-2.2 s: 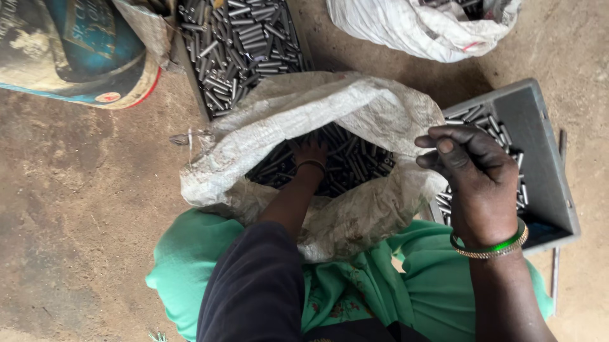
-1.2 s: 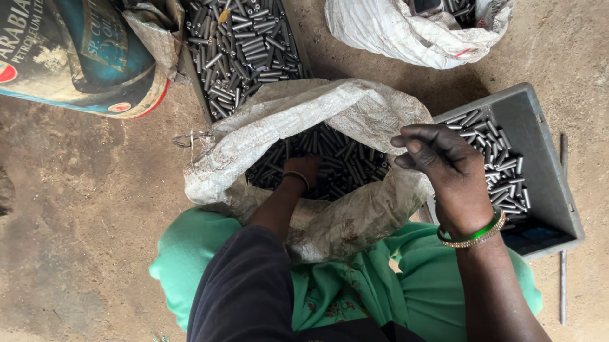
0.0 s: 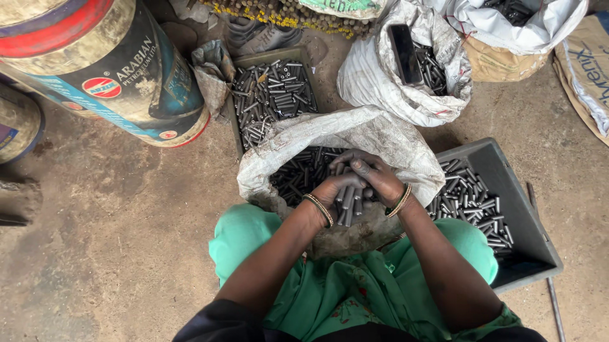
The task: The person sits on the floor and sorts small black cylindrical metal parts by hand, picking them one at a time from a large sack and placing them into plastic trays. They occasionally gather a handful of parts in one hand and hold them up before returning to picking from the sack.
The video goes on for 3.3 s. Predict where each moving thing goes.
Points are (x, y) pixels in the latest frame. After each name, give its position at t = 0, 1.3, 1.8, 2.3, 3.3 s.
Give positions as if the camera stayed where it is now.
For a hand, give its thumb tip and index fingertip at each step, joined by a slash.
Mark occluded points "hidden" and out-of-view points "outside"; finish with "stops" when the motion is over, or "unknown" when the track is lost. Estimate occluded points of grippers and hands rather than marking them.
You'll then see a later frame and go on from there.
handful of small metal cylinders: (349, 200) (361, 179) (356, 196) (366, 179) (381, 183)
left hand: (360, 181)/(365, 183) (375, 170)/(364, 174) (361, 150)/(359, 173) (321, 150)/(349, 155) (333, 147)/(359, 140)
right hand: (354, 163)/(338, 163) (375, 160)/(363, 170) (356, 181)/(353, 182) (357, 177)/(374, 152) (370, 175)/(407, 159)

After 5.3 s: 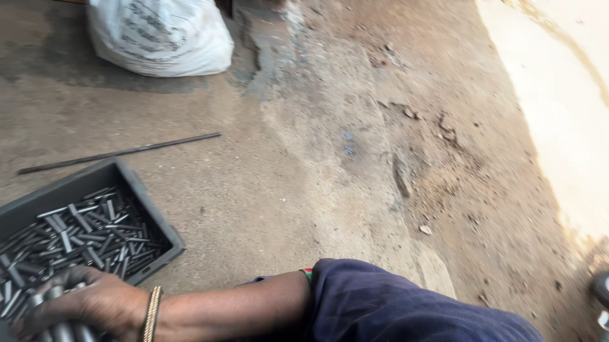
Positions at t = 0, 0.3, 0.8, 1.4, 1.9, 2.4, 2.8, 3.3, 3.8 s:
handful of small metal cylinders: (59, 318) (73, 276) (76, 261) (176, 187) (153, 210) (134, 203) (148, 207) (198, 198) (205, 178)
left hand: (80, 333)/(100, 320) (114, 296)/(131, 290) (109, 285)/(124, 282) outside outside outside outside outside outside
right hand: (34, 315)/(37, 293) (44, 284)/(59, 270) (61, 270)/(68, 259) (138, 206)/(133, 180) (173, 178)/(113, 194) (150, 170)/(92, 184) (179, 181)/(95, 198) (210, 195)/(153, 178) (143, 188)/(132, 156)

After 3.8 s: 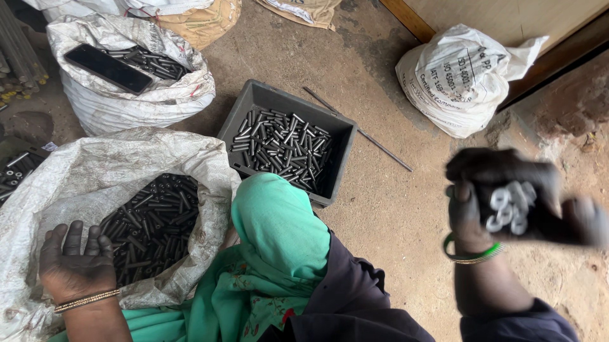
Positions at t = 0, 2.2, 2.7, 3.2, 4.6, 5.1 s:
handful of small metal cylinders: (509, 207) (391, 202) (368, 200) (377, 201) (371, 165) hidden
right hand: (462, 174)/(476, 154) (409, 178)/(403, 181) (383, 177)/(376, 177) (394, 179)/(385, 178) (374, 139)/(370, 139) (321, 72)/(311, 80)

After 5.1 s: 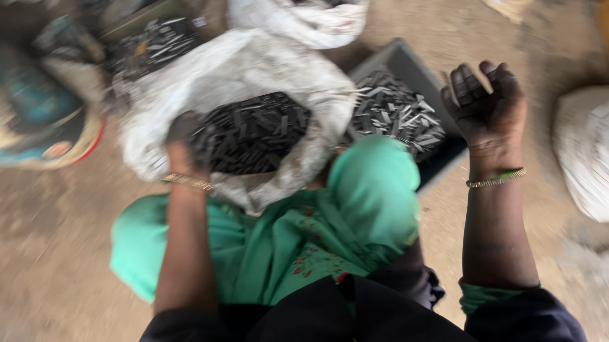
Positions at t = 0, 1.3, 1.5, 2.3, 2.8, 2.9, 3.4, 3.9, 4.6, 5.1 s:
handful of small metal cylinders: hidden hidden hidden hidden hidden hidden hidden (244, 142) (253, 133) (268, 126)
left hand: (192, 119)/(192, 117) (253, 179)/(237, 161) (271, 189)/(249, 164) (263, 180)/(267, 169) (262, 176)/(264, 167) (263, 169)/(255, 166) (253, 189)/(256, 180) (255, 148)/(239, 138) (254, 125)/(256, 123) (252, 103)/(241, 104)
right hand: (501, 68)/(483, 71) (353, 52)/(353, 57) (359, 52)/(359, 58) (332, 60)/(330, 58) (340, 61)/(337, 60) (339, 61)/(336, 60) (329, 62)/(326, 59) (300, 85)/(297, 86) (283, 90)/(244, 110) (271, 96)/(258, 102)

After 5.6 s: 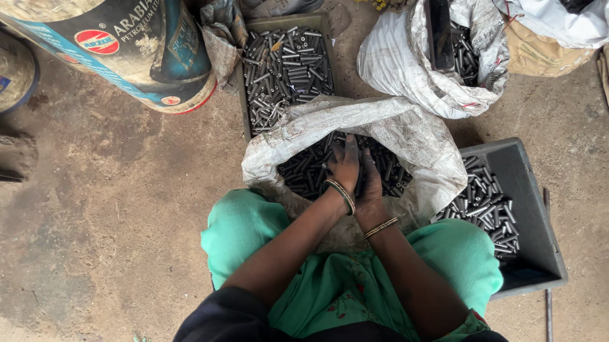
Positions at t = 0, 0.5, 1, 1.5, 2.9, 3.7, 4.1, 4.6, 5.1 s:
handful of small metal cylinders: (356, 166) (366, 162) (378, 158) (363, 163) (355, 182) (370, 176) (385, 174) (366, 184) (367, 184)
left hand: (352, 137)/(333, 142) (350, 143)/(347, 137) (366, 171)/(353, 153) (357, 161)/(348, 153) (331, 130)/(321, 130) (363, 151)/(357, 140) (386, 181)/(386, 155) (370, 149)/(369, 146) (374, 156)/(363, 156)
right hand: (368, 151)/(347, 147) (384, 143)/(371, 139) (398, 138)/(388, 133) (380, 148)/(372, 137) (369, 159)/(353, 168) (386, 151)/(374, 148) (393, 150)/(374, 147) (391, 150)/(360, 164) (392, 156)/(360, 158)

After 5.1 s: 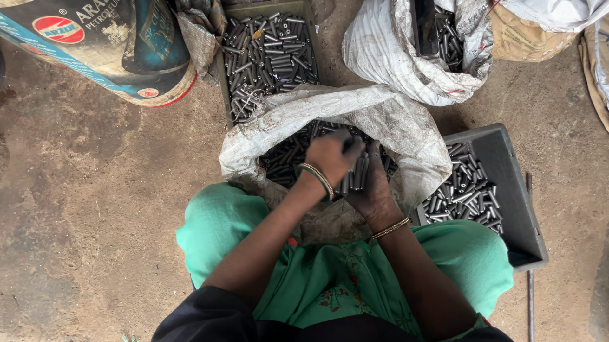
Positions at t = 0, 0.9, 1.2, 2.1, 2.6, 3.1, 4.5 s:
handful of small metal cylinders: (355, 174) (369, 166) (374, 169) (367, 172) (368, 169) (369, 170) (430, 201)
left hand: (361, 144)/(349, 145) (387, 164)/(377, 129) (376, 209)/(381, 124) (363, 205)/(377, 140) (361, 194)/(375, 138) (363, 198)/(376, 143) (368, 191)/(370, 115)
right hand: (378, 144)/(347, 148) (377, 160)/(372, 150) (373, 157)/(367, 148) (361, 167)/(357, 159) (361, 165)/(360, 155) (362, 165)/(358, 152) (423, 197)/(427, 181)

